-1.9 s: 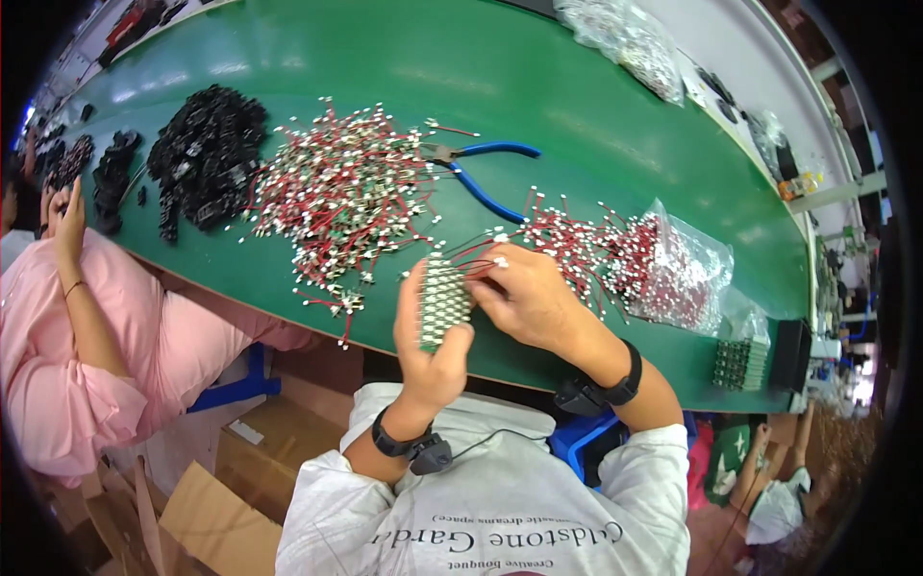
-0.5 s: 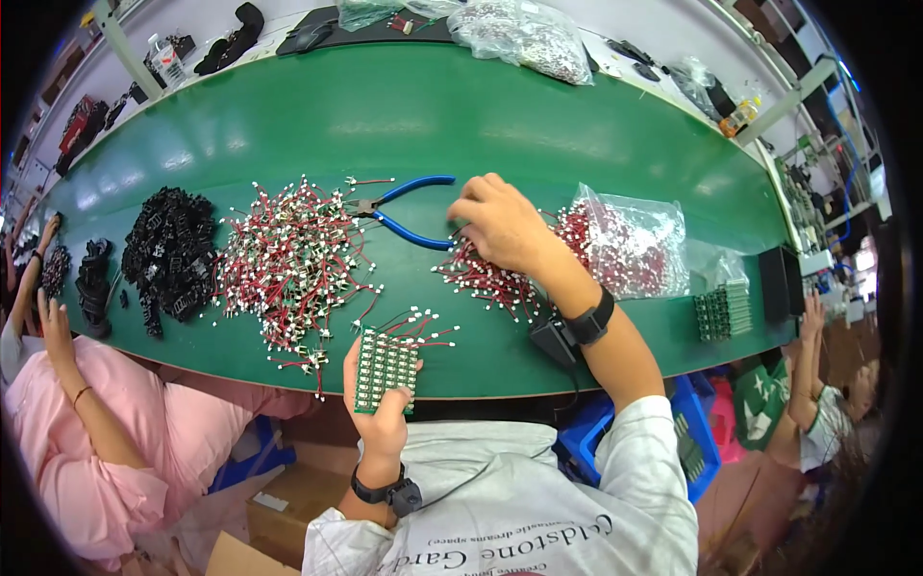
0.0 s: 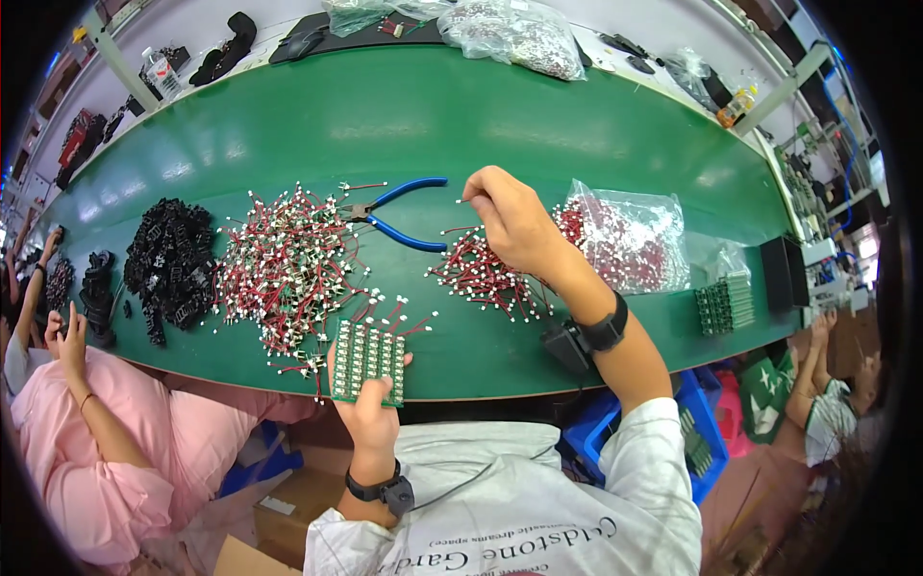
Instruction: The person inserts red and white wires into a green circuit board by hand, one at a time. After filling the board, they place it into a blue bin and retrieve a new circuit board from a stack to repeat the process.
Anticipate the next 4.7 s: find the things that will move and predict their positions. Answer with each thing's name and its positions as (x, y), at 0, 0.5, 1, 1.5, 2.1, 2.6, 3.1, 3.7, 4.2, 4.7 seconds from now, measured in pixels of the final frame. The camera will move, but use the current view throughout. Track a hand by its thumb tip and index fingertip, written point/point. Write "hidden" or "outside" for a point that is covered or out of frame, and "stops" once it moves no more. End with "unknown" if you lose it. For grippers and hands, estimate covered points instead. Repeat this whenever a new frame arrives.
green circuit board panel: (368, 363) (393, 331) (399, 332) (407, 333) (413, 339) (398, 341) (370, 347) (392, 334) (415, 326) (432, 328)
thin wire with white connectors: (466, 200) (439, 289) (444, 307) (449, 312) (449, 309) hidden hidden hidden hidden hidden
thin wire with white connectors: hidden hidden (465, 227) (465, 227) (465, 227) (465, 227) (461, 221) (485, 245) hidden hidden
left hand: (382, 381)/(354, 326) (411, 346)/(383, 299) (421, 349)/(382, 297) (423, 356)/(393, 302) (428, 359)/(388, 301) (409, 362)/(376, 305) (381, 364)/(360, 319) (407, 349)/(380, 297) (431, 340)/(392, 292) (450, 341)/(418, 290)
right hand: (471, 207)/(469, 200) (468, 285)/(451, 275) (456, 313)/(454, 305) (459, 316)/(460, 311) (455, 323)/(461, 319) (456, 311)/(458, 303) (482, 216)/(487, 215) (489, 247)/(477, 241) (456, 333)/(459, 326) (453, 314)/(456, 308)

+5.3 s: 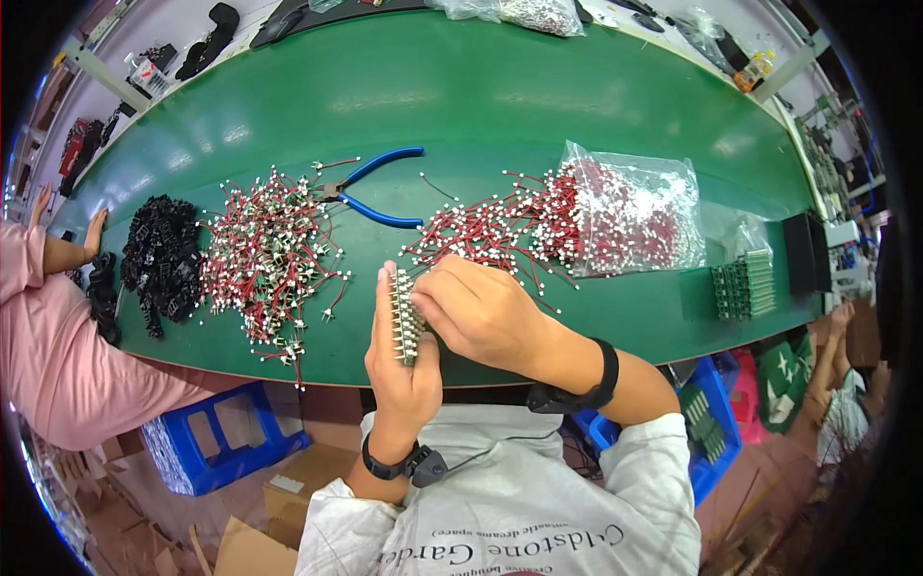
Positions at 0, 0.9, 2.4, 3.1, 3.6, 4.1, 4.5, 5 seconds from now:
green circuit board panel: (405, 317) (345, 321) (399, 302) (406, 303) (407, 305) (404, 312) (403, 318) (391, 320)
left hand: (419, 334)/(382, 274) (364, 344)/(318, 289) (426, 319)/(388, 266) (428, 319)/(391, 265) (431, 325)/(397, 269) (424, 332)/(395, 275) (416, 336)/(396, 278) (399, 338)/(380, 276)
right hand: (423, 298)/(426, 293) (437, 168)/(437, 164) (427, 294)/(425, 281) (432, 293)/(436, 284) (433, 290)/(437, 281) (427, 294)/(437, 288) (421, 295)/(433, 289) (420, 288)/(426, 283)

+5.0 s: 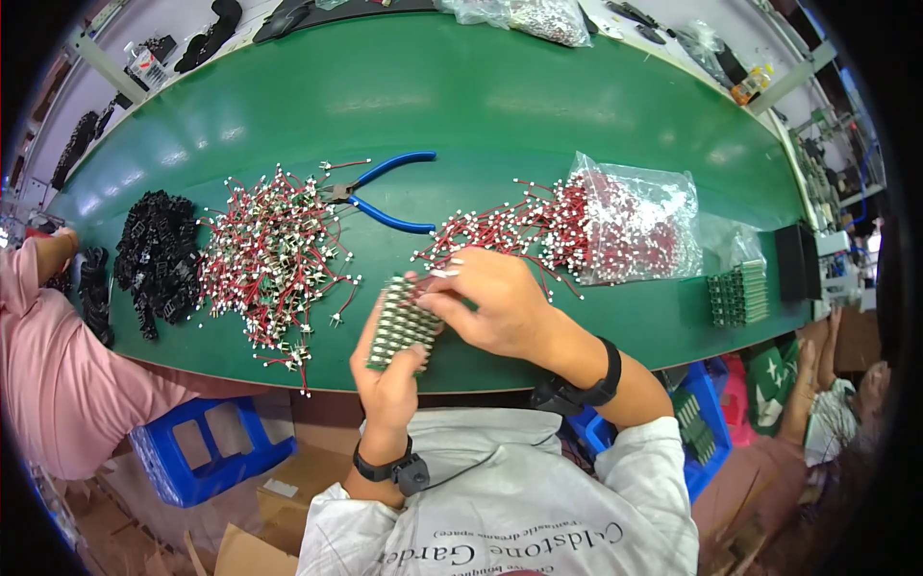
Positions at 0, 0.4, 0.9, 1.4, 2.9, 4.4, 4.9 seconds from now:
green circuit board panel: (402, 327) (338, 328) (341, 324) (386, 306) (432, 291) (419, 304) (424, 305)
thin wire with white connectors: hidden hidden (449, 227) (493, 211) hidden hidden hidden
left hand: (412, 345)/(391, 282) (350, 343)/(325, 296) (355, 339)/(332, 297) (400, 320)/(375, 269) (455, 318)/(413, 254) (442, 328)/(410, 275) (447, 323)/(446, 328)
right hand: (435, 295)/(442, 291) (428, 263)/(424, 250) (462, 228)/(464, 223) (499, 211)/(494, 206) (464, 285)/(472, 282) (447, 285)/(448, 276) (452, 288)/(456, 286)

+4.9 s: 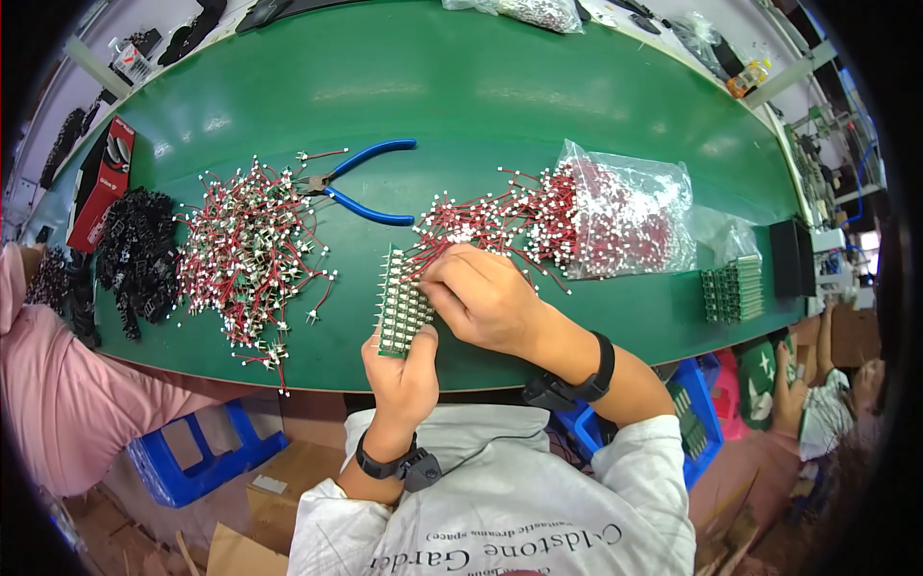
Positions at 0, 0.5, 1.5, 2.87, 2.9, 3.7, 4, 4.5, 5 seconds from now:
green circuit board panel: (401, 302) (322, 301) (338, 281) (397, 290) (397, 290) (405, 290) stops
thin wire with white connectors: hidden (482, 146) (473, 153) (429, 274) stops
left hand: (425, 321)/(424, 326) (343, 320)/(329, 291) (354, 302)/(350, 280) (420, 314)/(412, 287) (421, 315)/(412, 288) (420, 315)/(415, 291) (417, 317)/(404, 289) (419, 317)/(413, 294) (424, 319)/(422, 303)
right hand: (430, 284)/(434, 282) (466, 197)/(466, 186) (479, 149)/(479, 143) (439, 278)/(444, 272) (439, 278)/(444, 272) (439, 284)/(445, 276) (440, 286)/(439, 275) stops

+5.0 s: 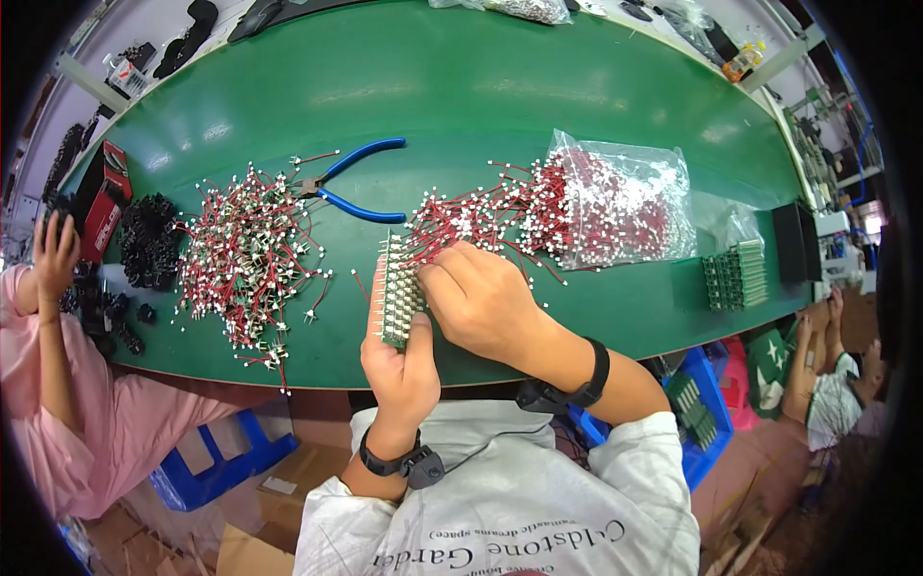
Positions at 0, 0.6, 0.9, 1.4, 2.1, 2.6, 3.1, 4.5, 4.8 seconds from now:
green circuit board panel: (401, 291) (390, 294) (391, 293) (391, 297) (365, 293) (357, 295) (344, 297) (384, 297) (370, 297)
thin wire with white connectors: (420, 269) (417, 274) (416, 275) (413, 280) (423, 280) (433, 255) (421, 239) (454, 244) (463, 229)
left hand: (418, 314)/(415, 299) (408, 320)/(392, 295) (411, 319)/(394, 290) (409, 320)/(402, 302) (389, 316)/(376, 286) (377, 318)/(364, 295) (363, 319)/(346, 289) (390, 327)/(369, 274) (385, 323)/(375, 294)
right hand: (431, 287)/(430, 276) (427, 286)/(424, 278) (427, 285)/(424, 276) (424, 287)/(422, 279) (442, 273)/(441, 263) (429, 270)/(434, 258) (443, 248)/(436, 237) (454, 249)/(460, 242) (467, 224)/(473, 224)

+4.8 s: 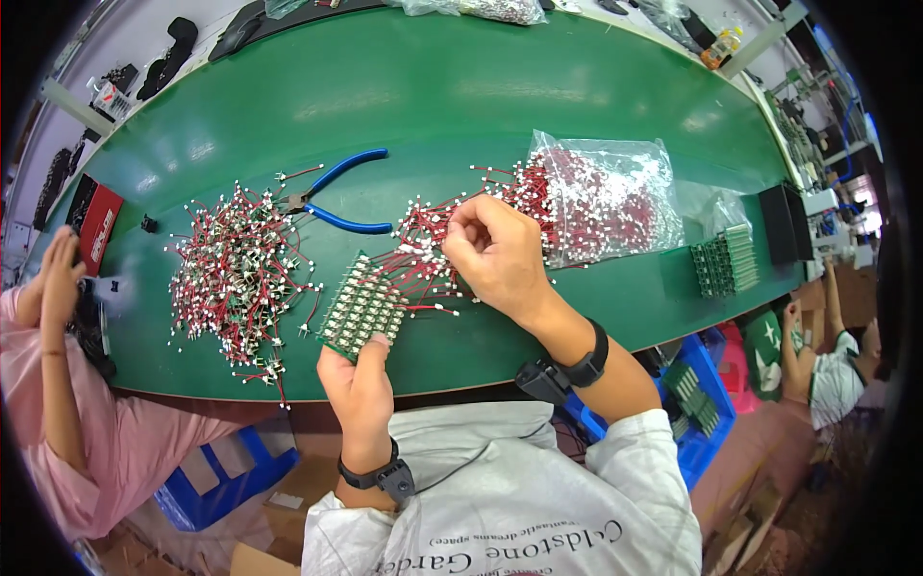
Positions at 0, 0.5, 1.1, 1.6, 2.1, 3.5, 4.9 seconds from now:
green circuit board panel: (362, 307) (330, 298) (364, 282) (370, 286) (357, 287) (376, 302) (319, 317)
thin wire with white connectors: (450, 235) (431, 235) (410, 267) (413, 275) (406, 276) hidden hidden
left hand: (378, 332)/(367, 304) (348, 314)/(327, 281) (385, 301)/(364, 272) (392, 308)/(377, 283) (383, 309)/(365, 282) (388, 322)/(380, 298) (339, 336)/(310, 302)
right hand: (454, 229)/(459, 228) (447, 238)/(436, 235) (421, 280)/(423, 271) (424, 285)/(424, 278) (420, 287)/(421, 278) (420, 297)/(421, 288) (384, 310)/(383, 301)

